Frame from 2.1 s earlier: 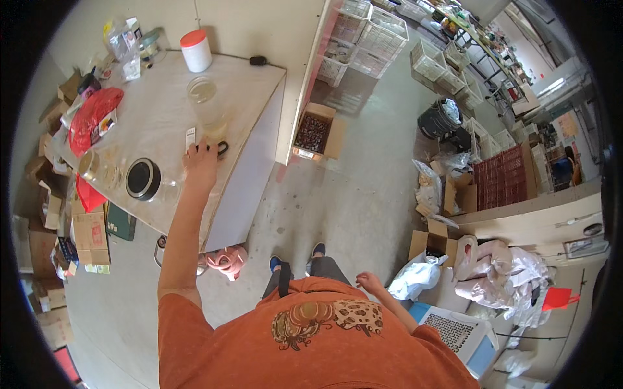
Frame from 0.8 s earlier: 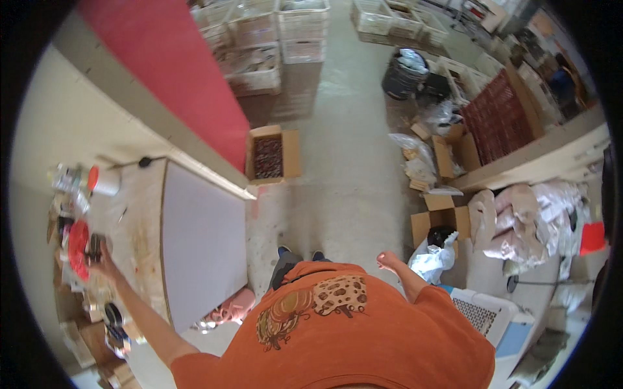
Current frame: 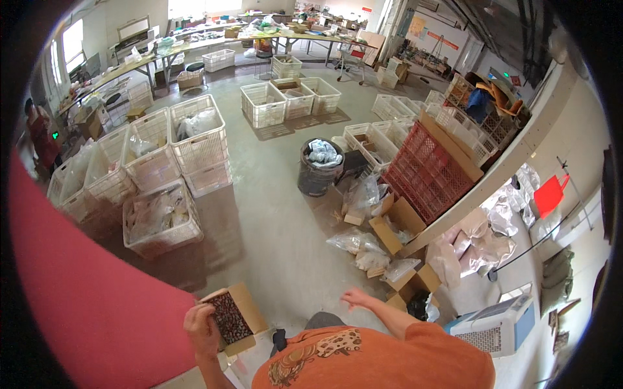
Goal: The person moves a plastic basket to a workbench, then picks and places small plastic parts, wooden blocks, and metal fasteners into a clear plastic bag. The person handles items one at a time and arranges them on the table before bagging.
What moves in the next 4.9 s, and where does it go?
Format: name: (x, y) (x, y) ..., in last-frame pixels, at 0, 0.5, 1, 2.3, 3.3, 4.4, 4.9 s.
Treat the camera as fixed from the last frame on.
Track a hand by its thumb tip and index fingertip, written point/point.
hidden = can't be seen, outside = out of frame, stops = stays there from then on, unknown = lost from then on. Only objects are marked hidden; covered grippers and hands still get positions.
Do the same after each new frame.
left hand: (208, 315)/(210, 308) (255, 236)/(251, 241) (225, 215)/(224, 222) (217, 90)/(217, 94) (199, 91)/(199, 93) (141, 87)/(142, 88) (117, 97)/(117, 97)
right hand: (340, 298)/(340, 301) (351, 276)/(353, 280) (290, 155)/(289, 157) (264, 102)/(265, 103) (222, 67)/(223, 68) (150, 69)/(149, 70) (126, 74)/(125, 71)

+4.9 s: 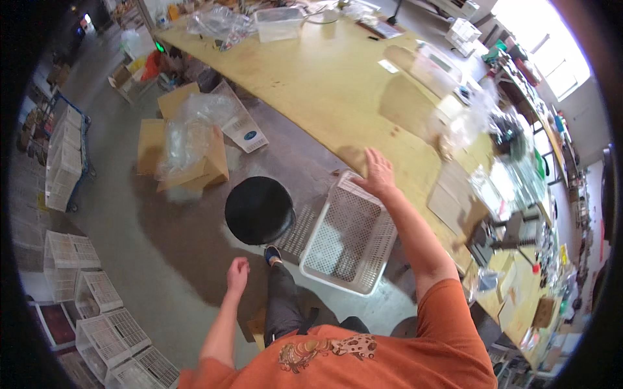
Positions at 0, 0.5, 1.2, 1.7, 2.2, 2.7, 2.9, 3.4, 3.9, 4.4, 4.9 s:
white plastic basket with blue sticker: (237, 119) hidden hidden hidden (277, 170) (351, 268) (379, 344) outside outside outside outside
left hand: (245, 264)/(246, 261) (247, 134)/(249, 126) (234, 135)/(239, 129) (237, 135)/(238, 130) (260, 152)/(261, 146) (315, 257)/(317, 251) (361, 338)/(366, 331) outside outside (468, 387)/(468, 385) outside
right hand: (354, 180)/(366, 149) (343, 171)/(358, 142) (350, 170)/(363, 144) (348, 169)/(360, 142) (338, 165)/(348, 151) (333, 348)/(340, 339) (358, 377)/(391, 367) outside outside outside outside

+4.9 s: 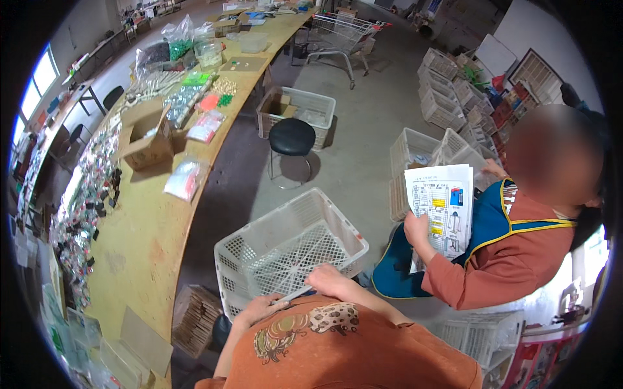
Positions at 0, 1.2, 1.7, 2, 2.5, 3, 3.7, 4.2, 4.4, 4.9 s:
white plastic basket with blue sticker: (289, 253) (273, 127) (280, 106) (308, 123) (335, 118) (316, 110) (296, 103) stops
round black stool: (292, 136) (292, 136) (292, 136) (292, 136) (287, 138) (282, 165) (254, 97) stops
left hand: (285, 301)/(285, 299) (269, 149)/(268, 147) (277, 119)/(276, 109) (248, 150)/(242, 156) (285, 159)/(283, 167) (279, 188)/(275, 195) (240, 118)/(238, 107) stops
right hand: (313, 286)/(312, 286) (268, 140)/(272, 152) (299, 118)/(299, 124) (343, 113)/(342, 117) (367, 102)/(366, 108) (345, 97)/(345, 99) (315, 99)/(316, 104) (317, 94)/(318, 99) stops

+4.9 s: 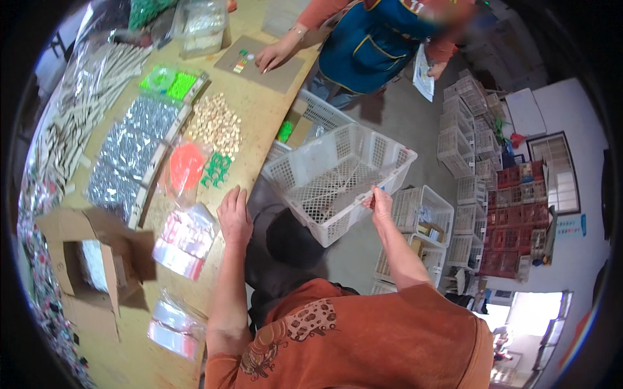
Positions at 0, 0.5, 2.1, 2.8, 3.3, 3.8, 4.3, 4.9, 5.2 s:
white plastic basket with blue sticker: (338, 181) (326, 139) (309, 124) (308, 129) (307, 126) (310, 127) (313, 129) stops
left hand: (244, 209)/(244, 190) (244, 208)/(245, 193) (232, 219)/(235, 200) (237, 216)/(240, 196) (236, 219)/(237, 202) (235, 217)/(238, 201) (238, 213)/(239, 198) (251, 212)/(248, 205) (218, 262)/(216, 262)
right hand: (373, 185)/(370, 192) (348, 140)/(349, 146) (320, 170)/(321, 167) (321, 180)/(325, 176) (320, 182)/(326, 176) (315, 189)/(319, 181) (309, 195)/(313, 189) (290, 187)/(287, 186) (283, 186)/(278, 184)

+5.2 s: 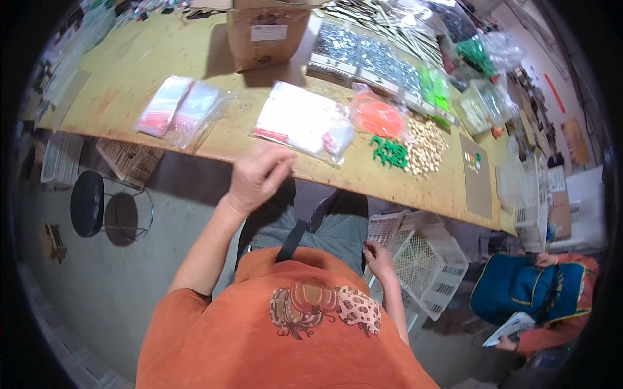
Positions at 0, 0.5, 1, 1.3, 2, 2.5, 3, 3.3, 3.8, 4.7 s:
wide pack of clear red-striped zip bags: (303, 123) (304, 121) (285, 117) (278, 117) (289, 122) (291, 123) (285, 118) (265, 114) (244, 96) (219, 84)
narrow pack of clear red-striped zip bags: (181, 109) (181, 109) (181, 109) (181, 109) (181, 109) (181, 109) (181, 109) (181, 109) (181, 109) (250, 131)
left hand: (286, 161)/(288, 156) (252, 140)/(253, 116) (262, 141)/(261, 122) (252, 120)/(240, 97) (303, 154)/(307, 132) (314, 183)/(330, 143) (319, 174)/(327, 144) (303, 145)/(304, 136) (246, 119)/(247, 95) (280, 153)/(280, 152)
right hand: (364, 248)/(364, 243) (331, 162)/(340, 139) (304, 162)/(304, 155) (306, 161)/(305, 156) (317, 166)/(314, 164) (329, 168)/(326, 172) (322, 164)/(321, 169) (346, 157)/(339, 161) (342, 160)/(332, 163) (324, 152)/(316, 150)

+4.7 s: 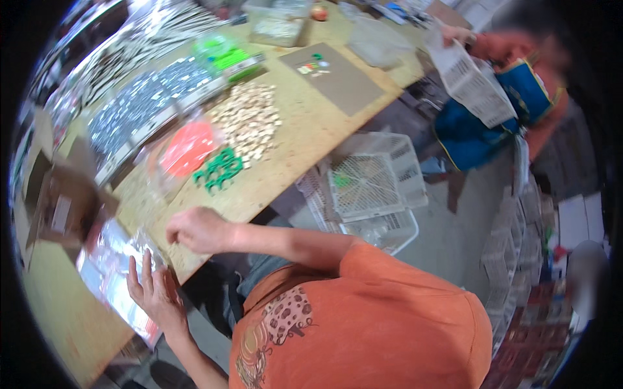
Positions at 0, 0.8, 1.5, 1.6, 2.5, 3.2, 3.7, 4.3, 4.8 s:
narrow pack of clear red-striped zip bags: (129, 290) (103, 319) (133, 294) (134, 297) (107, 285) (116, 297) (117, 299) (119, 291) (121, 287)
left hand: (161, 271)/(160, 272) (122, 308)/(116, 297) (168, 286)/(162, 279) (172, 290)/(164, 282) (116, 299)/(107, 289) (125, 294)/(128, 293) (118, 302)/(121, 300) (113, 310)/(102, 309) (124, 307)/(98, 308)
right hand: (183, 231)/(178, 237) (185, 237)/(181, 241) (156, 265)/(165, 266) (156, 269)/(167, 270) (133, 270)/(139, 273) (137, 271)/(144, 269) (139, 276)/(140, 275) (133, 285)/(138, 287) (145, 285)/(133, 267)

